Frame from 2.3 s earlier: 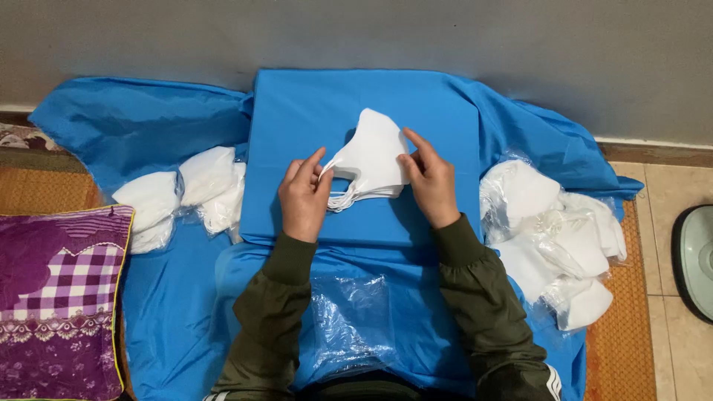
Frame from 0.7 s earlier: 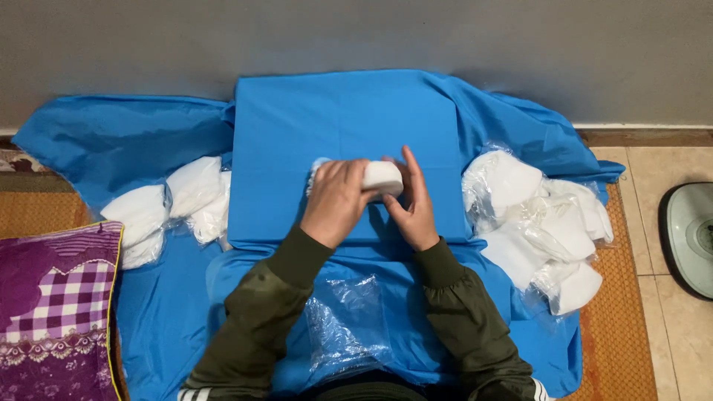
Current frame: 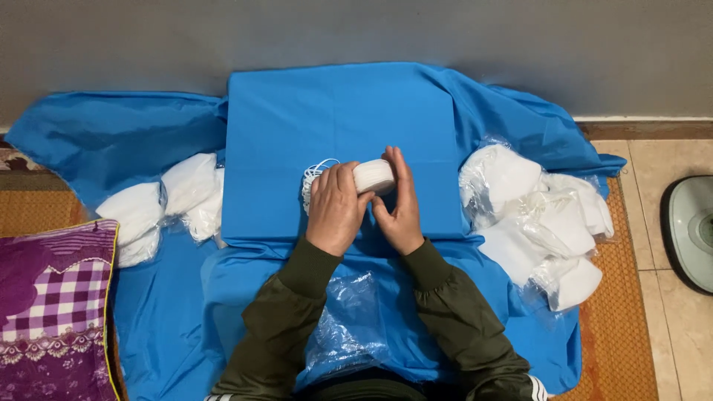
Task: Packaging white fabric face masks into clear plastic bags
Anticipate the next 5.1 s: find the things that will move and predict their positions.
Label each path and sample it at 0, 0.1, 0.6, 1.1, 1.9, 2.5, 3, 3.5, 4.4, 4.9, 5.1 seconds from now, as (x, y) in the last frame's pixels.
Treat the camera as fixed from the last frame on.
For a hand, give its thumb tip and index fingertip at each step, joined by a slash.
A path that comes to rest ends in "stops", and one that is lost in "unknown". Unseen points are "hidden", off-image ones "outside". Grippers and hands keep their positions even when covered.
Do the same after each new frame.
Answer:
stack of white face masks: (370, 177) (370, 177) (375, 182) (390, 192) (391, 190) (390, 189) (389, 194) (365, 192) (363, 196) (363, 188) (362, 188)
clear plastic bag: (348, 320) (348, 320) (348, 320) (348, 320) (369, 342) (311, 133) (322, 139) (352, 125) (358, 126) stops
left hand: (370, 197)/(356, 165) (367, 195)/(353, 170) (368, 205)/(352, 176) (355, 214)/(339, 191) (338, 308)/(335, 306) (259, 115)/(254, 110) (313, 172)/(312, 139) (344, 153)/(345, 138) (344, 148)/(340, 129) (341, 180)/(320, 138) (341, 179)/(324, 150)
right hand: (375, 196)/(396, 149) (371, 198)/(388, 152) (379, 198)/(385, 174) (406, 190)/(409, 172) (410, 191)/(411, 171) (407, 188)/(410, 172) (407, 191)/(410, 173) (379, 188)/(386, 148) (379, 188)/(367, 175) (379, 185)/(378, 166) (383, 182)/(379, 169)

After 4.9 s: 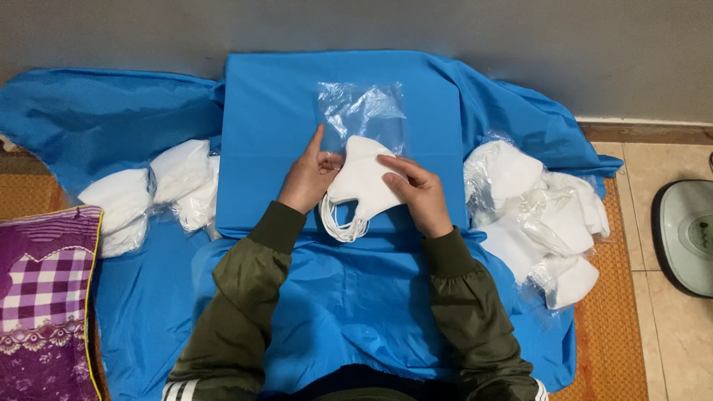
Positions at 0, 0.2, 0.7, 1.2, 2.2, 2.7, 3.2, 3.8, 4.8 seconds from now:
stack of white face masks: (363, 180) (362, 180) (359, 177) (356, 167) (357, 137) (342, 125) (342, 125) (346, 135) (345, 138)
clear plastic bag: (361, 120) (360, 119) (366, 119) (363, 119) (347, 125) (335, 130) (334, 133) (336, 145) (337, 140)
left hand: (339, 171)/(318, 126) (339, 170)/(321, 139) (344, 173)/(337, 159) (333, 161)/(335, 161) (339, 180)/(336, 166) (324, 193)/(325, 176) (341, 179)/(324, 134) (319, 171)/(333, 161) (318, 168)/(306, 172)
right hand: (381, 178)/(380, 157) (384, 174)/(380, 161) (377, 225)/(371, 159) (385, 172)/(361, 149) (370, 146)/(331, 127) (359, 152)/(345, 126) (362, 168)/(349, 139) (375, 200)/(360, 184) (381, 160)/(382, 164)

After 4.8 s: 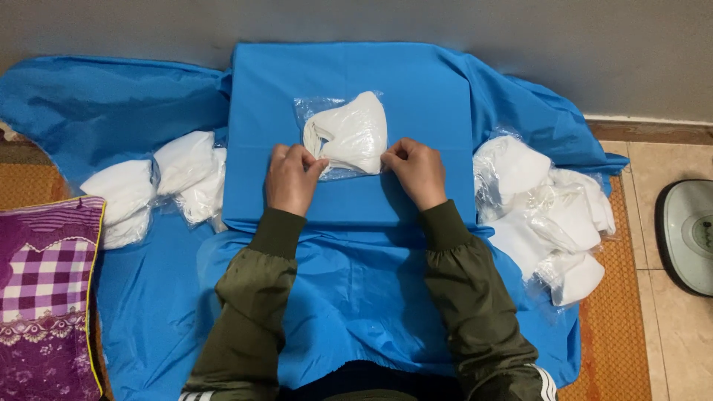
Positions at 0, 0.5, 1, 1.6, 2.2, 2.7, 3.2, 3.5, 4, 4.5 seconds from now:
stack of white face masks: (350, 135) (347, 163) (600, 220) (521, 217) stops
clear plastic bag: (343, 136) (341, 163) (598, 220) (522, 217) stops
stack of white face masks: (203, 197) (203, 197) (203, 197) (203, 197) (205, 205) (183, 221) (248, 201) (359, 190) (398, 216) (388, 176)
clear plastic bag: (200, 200) (200, 200) (200, 200) (200, 200) (204, 208) (183, 224) (249, 204) (355, 191) (393, 220) (380, 179)
left hand: (323, 164)/(311, 168) (332, 191)/(324, 162) (337, 254)/(327, 205) (134, 314)/(100, 322) (191, 197)/(191, 211) (163, 240)/(160, 243) (197, 219)/(176, 209) (315, 187)/(297, 177) (273, 171)/(268, 144) (353, 155)/(347, 138)
right hand: (387, 158)/(389, 161) (391, 176)/(397, 155) (583, 254)/(660, 239) (549, 242)/(559, 222) (447, 206)/(436, 199) (448, 206)/(437, 197) (425, 202)/(418, 174) (386, 201)/(389, 163) (416, 194)/(423, 194) (423, 170)/(433, 126)

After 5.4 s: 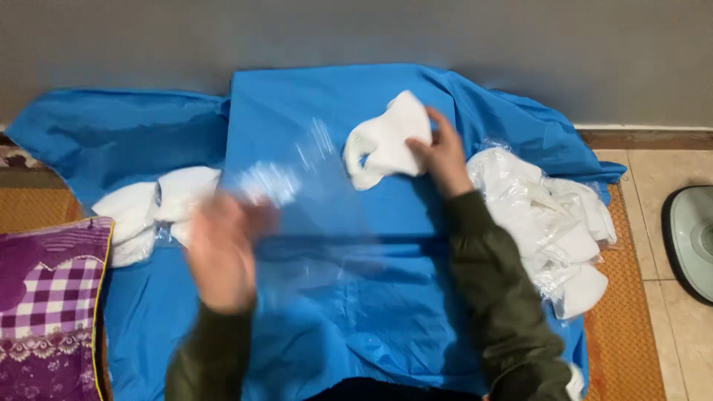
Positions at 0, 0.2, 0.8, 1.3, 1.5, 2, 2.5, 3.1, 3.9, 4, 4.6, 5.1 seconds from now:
stack of white face masks: (392, 139) (402, 108) (402, 95) (382, 88) stops
clear plastic bag: (303, 206) (358, 304) (378, 325) stops
single white face mask: hidden hidden hidden (380, 90) (320, 134) (334, 156) (343, 155) (329, 149) stops
single white face mask: hidden hidden hidden hidden hidden hidden hidden hidden (425, 86) (424, 85) (410, 83) (363, 149)
left hand: (229, 211)/(230, 197) (310, 292)/(291, 261) (304, 175)/(307, 159) (306, 172)/(302, 157) (332, 173)/(303, 134) (306, 177)/(311, 168) (309, 180)/(312, 167) (308, 177)/(310, 165) (306, 177)/(309, 167) (307, 177)/(309, 167) (312, 179)/(306, 160) (320, 170)/(308, 142)
right hand: (410, 144)/(425, 107) (426, 106)/(443, 71) (435, 94)/(454, 78) (424, 112)/(427, 112) (395, 149)/(395, 139) (386, 168)/(372, 159) (395, 160)/(393, 153) (437, 98)/(453, 81) (438, 103)/(455, 75) (437, 102)/(453, 75) (434, 89)/(437, 88) (391, 161)/(393, 140)

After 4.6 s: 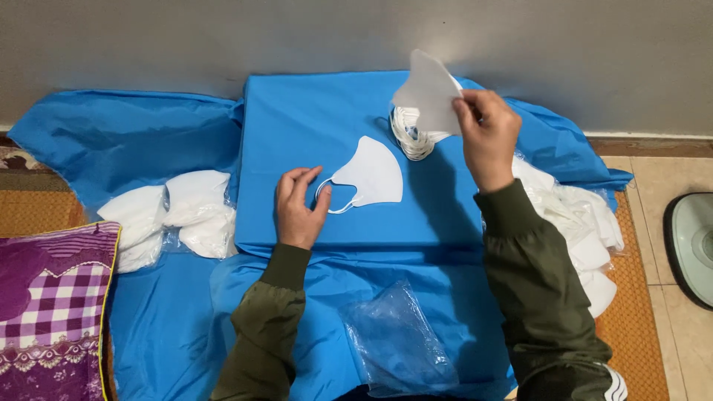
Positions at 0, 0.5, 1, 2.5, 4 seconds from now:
single white face mask: (430, 94) (380, 159) (375, 166) (369, 168) (369, 170)
left hand: (327, 188)/(321, 169) (337, 180)/(324, 151) (323, 181)/(324, 164) (318, 184)/(318, 172) (326, 185)/(318, 174)
right hand: (455, 100)/(458, 99) (409, 171)/(411, 150) (400, 171)/(402, 147) (402, 170)/(391, 160) (450, 122)/(466, 94)

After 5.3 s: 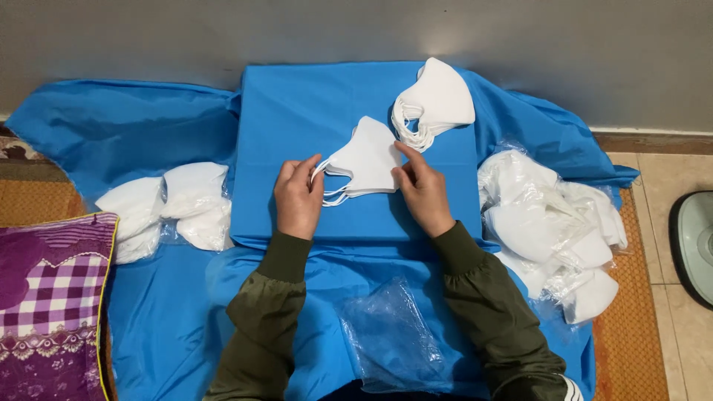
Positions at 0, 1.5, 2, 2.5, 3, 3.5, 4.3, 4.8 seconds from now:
single white face mask: hidden (435, 93) (435, 93) (435, 93) (438, 92) (435, 91) (368, 157) (364, 161)
right hand: (399, 168)/(398, 141) (445, 105)/(469, 81) (443, 105)/(469, 85) (444, 108)/(464, 97) (444, 109)/(476, 83) (461, 93)/(465, 84) (398, 164)/(402, 137) (396, 163)/(397, 138)

